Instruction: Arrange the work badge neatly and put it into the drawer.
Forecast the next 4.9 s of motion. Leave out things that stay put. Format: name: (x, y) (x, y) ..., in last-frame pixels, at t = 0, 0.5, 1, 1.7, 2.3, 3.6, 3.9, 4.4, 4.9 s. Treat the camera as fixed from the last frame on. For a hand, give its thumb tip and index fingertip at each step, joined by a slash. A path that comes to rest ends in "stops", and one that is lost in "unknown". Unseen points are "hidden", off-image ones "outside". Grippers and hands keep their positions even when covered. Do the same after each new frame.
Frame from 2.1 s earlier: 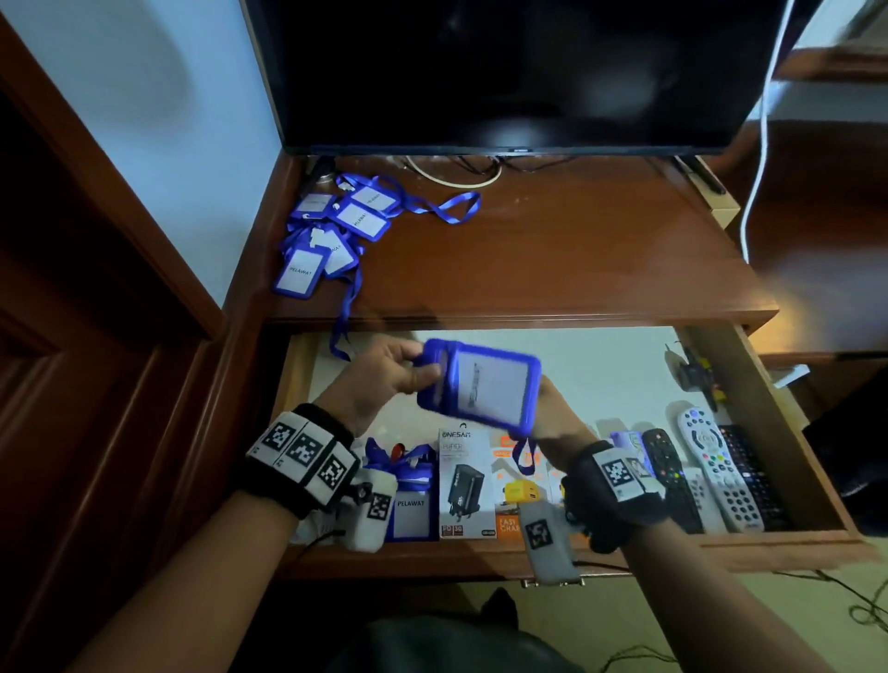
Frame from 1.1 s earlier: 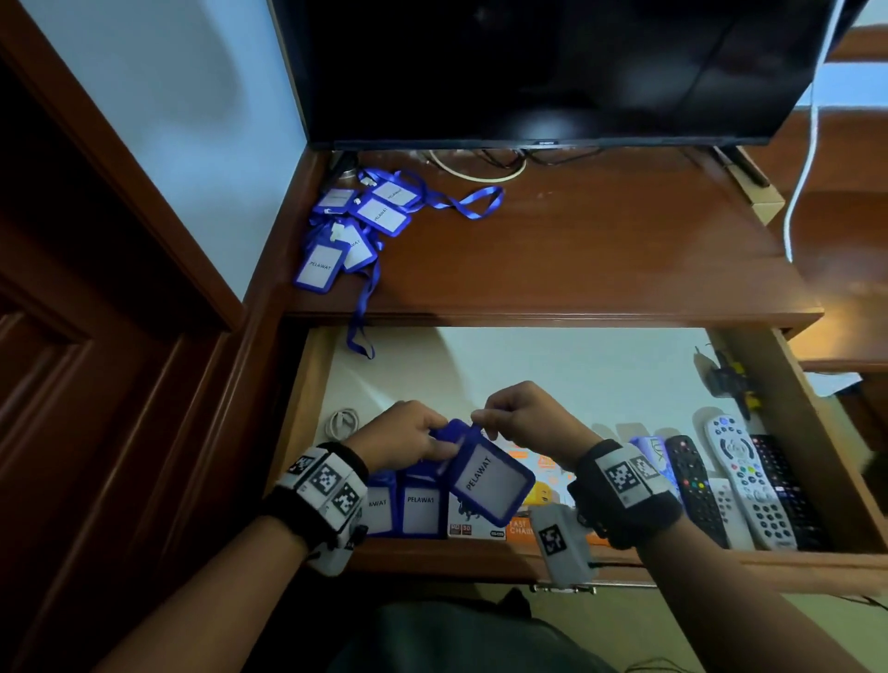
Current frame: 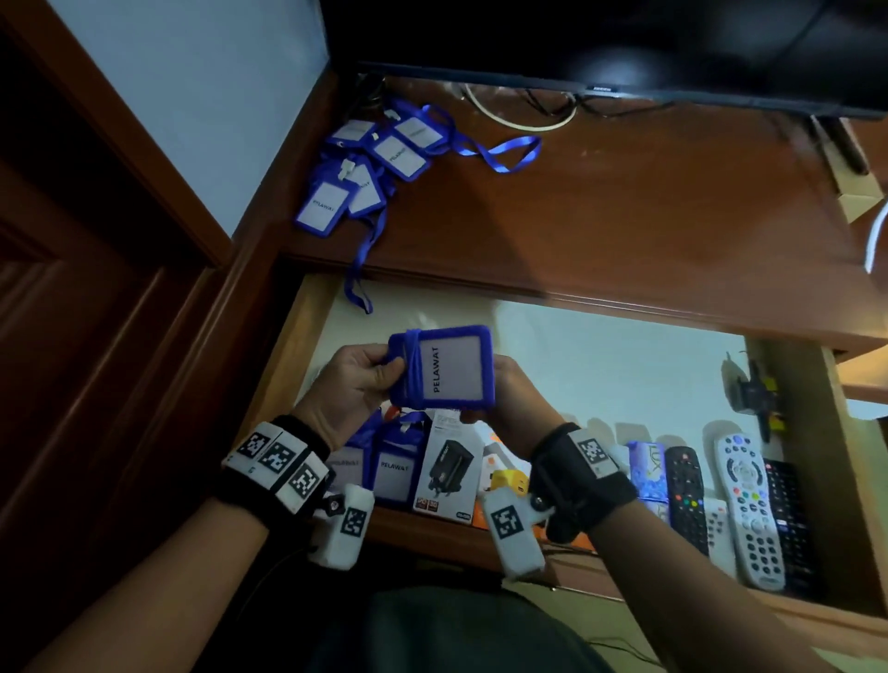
blue PELAWAT badge with lanyard: (443, 368) (381, 465) (400, 476) (401, 460) stops
blue PELAWAT badge with lanyard: (398, 157) (398, 157) (398, 157) (393, 151) (418, 167) (685, 258) (637, 330) (518, 414) (416, 322)
left hand: (411, 361)/(428, 355) (380, 427)/(355, 419) (404, 419)/(420, 401) (357, 238)/(340, 211) (359, 241)/(342, 212) (634, 189)/(639, 254) (620, 282)/(632, 297) (540, 388)/(557, 375) (393, 299)/(401, 278)
right hand: (454, 377)/(439, 380) (430, 306)/(420, 310) (407, 217)/(400, 224) (393, 169)/(412, 139) (427, 169)/(434, 166) (743, 255)/(749, 274) (664, 351)/(639, 315) (553, 358)/(541, 319) (429, 353)/(428, 369)

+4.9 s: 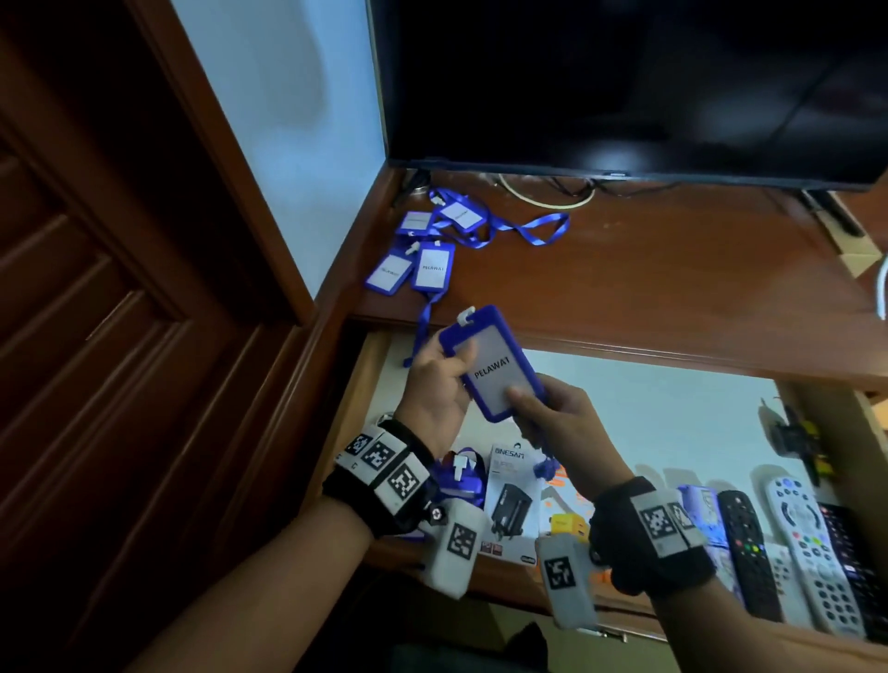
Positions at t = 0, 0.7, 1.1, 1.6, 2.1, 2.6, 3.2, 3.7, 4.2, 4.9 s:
blue PELAWAT badge with lanyard: (491, 365) (495, 384) (503, 412) (499, 383) (493, 501) (491, 580) (514, 359) (495, 406) (512, 466) (536, 369)
left hand: (475, 344)/(478, 328) (474, 379)/(469, 363) (476, 409)/(479, 405) (472, 393)/(467, 399) (468, 480)/(464, 475) (454, 533)/(470, 536) (481, 390)/(494, 374) (472, 413)/(472, 415) (468, 439)/(492, 434) (504, 389)/(515, 370)
right hand: (509, 389)/(507, 405) (535, 378)/(561, 413) (530, 398)/(530, 420) (506, 443)/(508, 470) (490, 446)/(487, 488) (540, 438)/(545, 478) (540, 447)/(546, 501) (491, 428)/(499, 458) (522, 401)/(533, 431) (522, 415)/(513, 421)

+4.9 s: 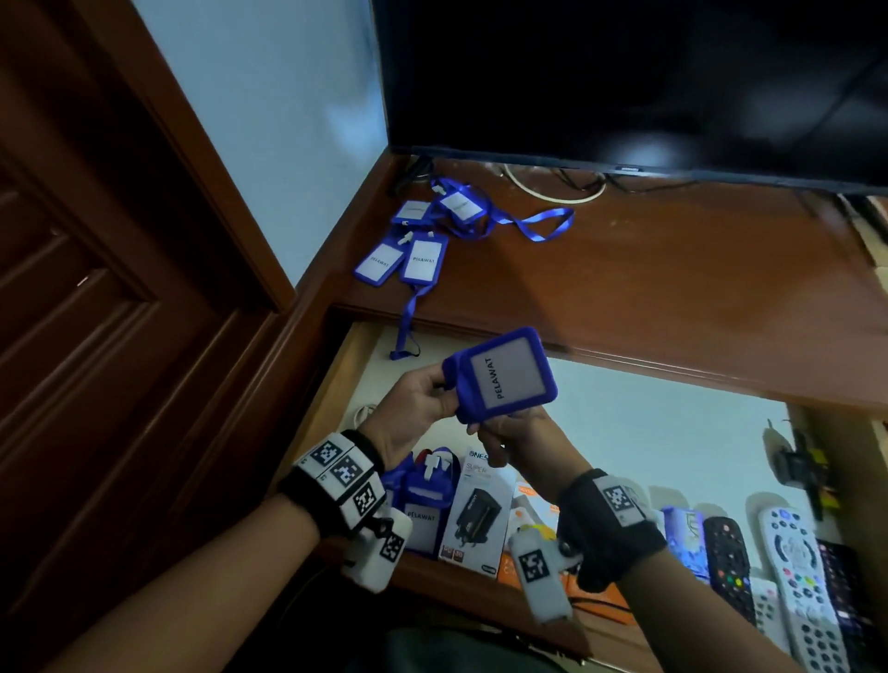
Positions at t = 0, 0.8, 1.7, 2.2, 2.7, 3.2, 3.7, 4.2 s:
blue PELAWAT badge with lanyard: (501, 375) (366, 489) (370, 493) stops
blue PELAWAT badge with lanyard: (423, 260) (423, 260) (423, 260) (449, 272) (545, 301) (785, 266) (707, 387) (687, 479)
left hand: (466, 394)/(481, 373) (364, 465)/(359, 466) (384, 469)/(398, 447) (409, 385)/(411, 372) (447, 335)/(428, 287) (461, 319)/(433, 273) (588, 397)/(600, 320) (606, 434)/(600, 388)
right hand: (486, 422)/(473, 428) (474, 354)/(472, 358) (418, 259)/(448, 262) (461, 277)/(464, 277) (567, 295)/(567, 301) (815, 283)/(804, 277) (740, 391)/(728, 391) (712, 470)/(718, 485)

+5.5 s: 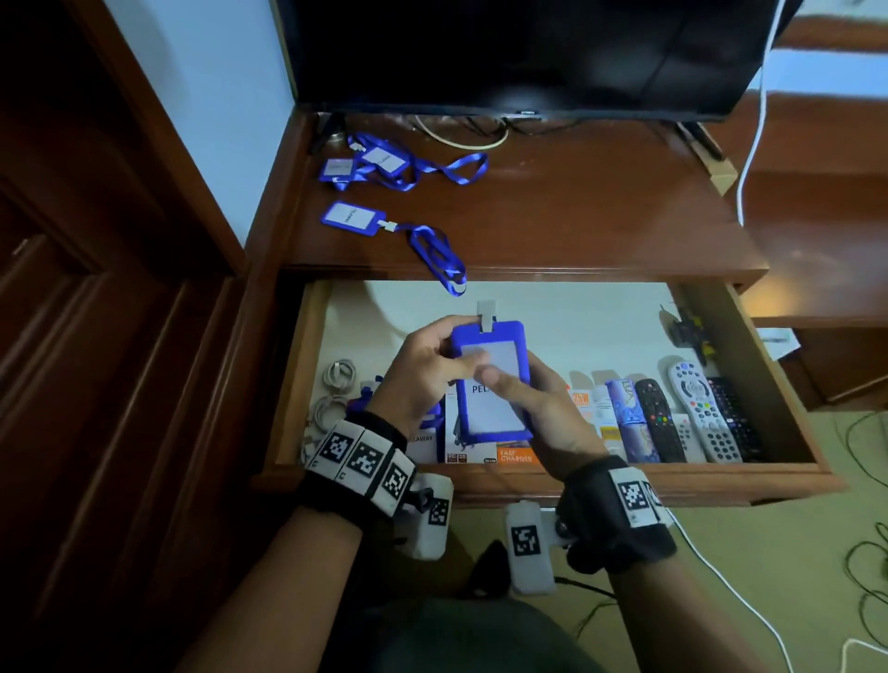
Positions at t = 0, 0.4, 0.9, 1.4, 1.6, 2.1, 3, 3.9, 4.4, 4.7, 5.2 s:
blue PELAWAT badge with lanyard: (491, 382) (449, 381) (471, 404) (420, 333) (429, 330) (455, 392) (464, 437) (474, 454) (463, 353) (463, 314) (464, 265)
left hand: (486, 357)/(491, 329) (433, 372)/(425, 351) (442, 406)/(442, 387) (395, 354)/(395, 347) (408, 347)/(406, 347) (435, 374)/(432, 379) (433, 398)/(443, 404) (443, 408)/(452, 413) (421, 336)/(430, 329) (425, 307)/(432, 305) (430, 264)/(438, 260)
right hand: (480, 372)/(475, 351) (459, 391)/(455, 400) (482, 394)/(484, 395) (468, 386)/(468, 412) (462, 386)/(456, 409) (462, 352)/(461, 373) (473, 389)/(477, 414) (495, 382)/(508, 405) (456, 397)/(458, 409) (459, 397)/(446, 403) (454, 328)/(449, 344)

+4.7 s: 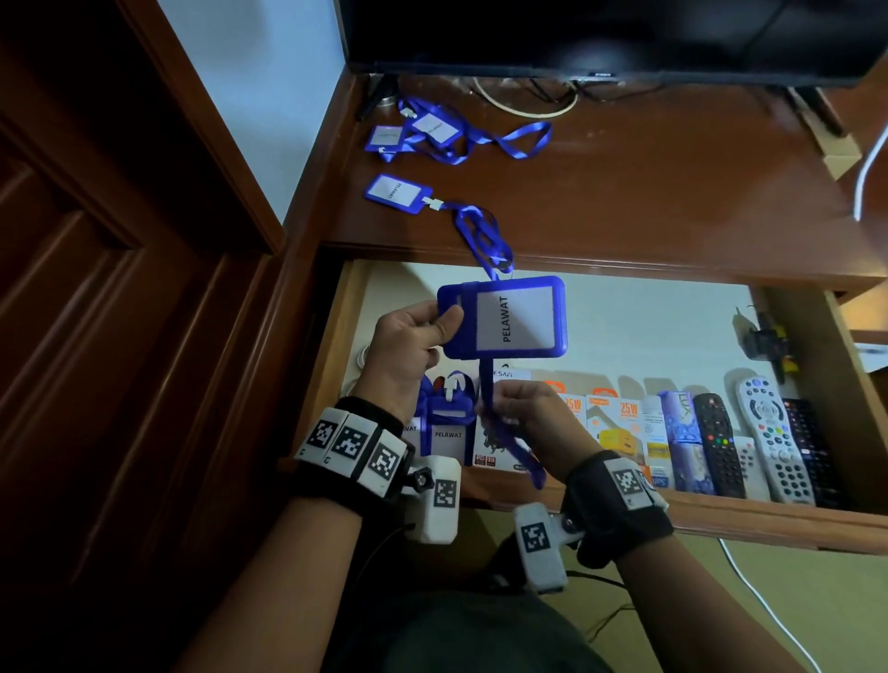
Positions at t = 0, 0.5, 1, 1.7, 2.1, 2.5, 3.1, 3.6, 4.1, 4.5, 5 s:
blue PELAWAT badge with lanyard: (504, 318) (512, 257) (543, 293) (546, 323) (544, 299) (486, 353) (442, 424) (437, 423) (446, 428) (451, 419) (456, 414)
blue PELAWAT badge with lanyard: (398, 193) (398, 193) (398, 193) (398, 193) (398, 193) (398, 193) (398, 193) (395, 192) (473, 239) (529, 255) (591, 326)
left hand: (462, 310)/(470, 307) (471, 259)/(481, 254) (539, 294)/(533, 293) (504, 304)/(511, 289) (493, 285)/(503, 273) (447, 334)/(454, 333) (451, 405)/(438, 407) (455, 408)/(451, 395) (464, 412)/(453, 401) (477, 368)/(466, 361) (560, 310)/(564, 330)
right hand: (492, 405)/(477, 411) (493, 331)/(486, 350) (567, 280)/(563, 306) (530, 305)/(525, 322) (512, 323)/(510, 324) (510, 327)/(511, 344) (442, 233)/(446, 228) (402, 248)/(416, 197) (494, 274)/(497, 256) (559, 273)/(557, 273) (631, 331)/(625, 334)

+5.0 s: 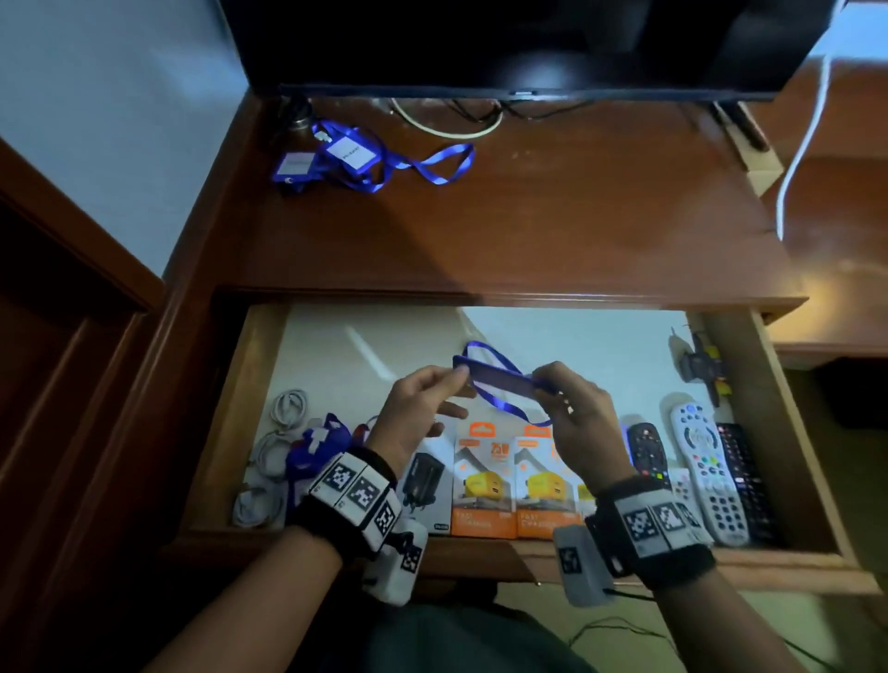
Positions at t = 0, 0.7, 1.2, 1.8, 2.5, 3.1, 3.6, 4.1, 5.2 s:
blue PELAWAT badge with lanyard: (348, 496) (324, 511) stops
blue PELAWAT badge with lanyard: (499, 377) (467, 400) (409, 447) (425, 463) (426, 375) (428, 404) (418, 421) (417, 409) (406, 472)
left hand: (460, 365)/(470, 383) (448, 408)/(465, 382) (429, 444)/(436, 417) (415, 418)/(426, 405) (389, 359)/(395, 344) (390, 410)/(390, 391) (383, 426)/(386, 432) (375, 419)/(379, 423) (358, 451)/(373, 452)
right hand: (537, 386)/(533, 388) (513, 399)/(491, 367) (464, 398)/(454, 393) (425, 378)/(430, 388) (431, 381)/(447, 420) (433, 402)/(451, 427) (403, 412)/(444, 422) (422, 400)/(441, 436) (389, 399)/(402, 407)

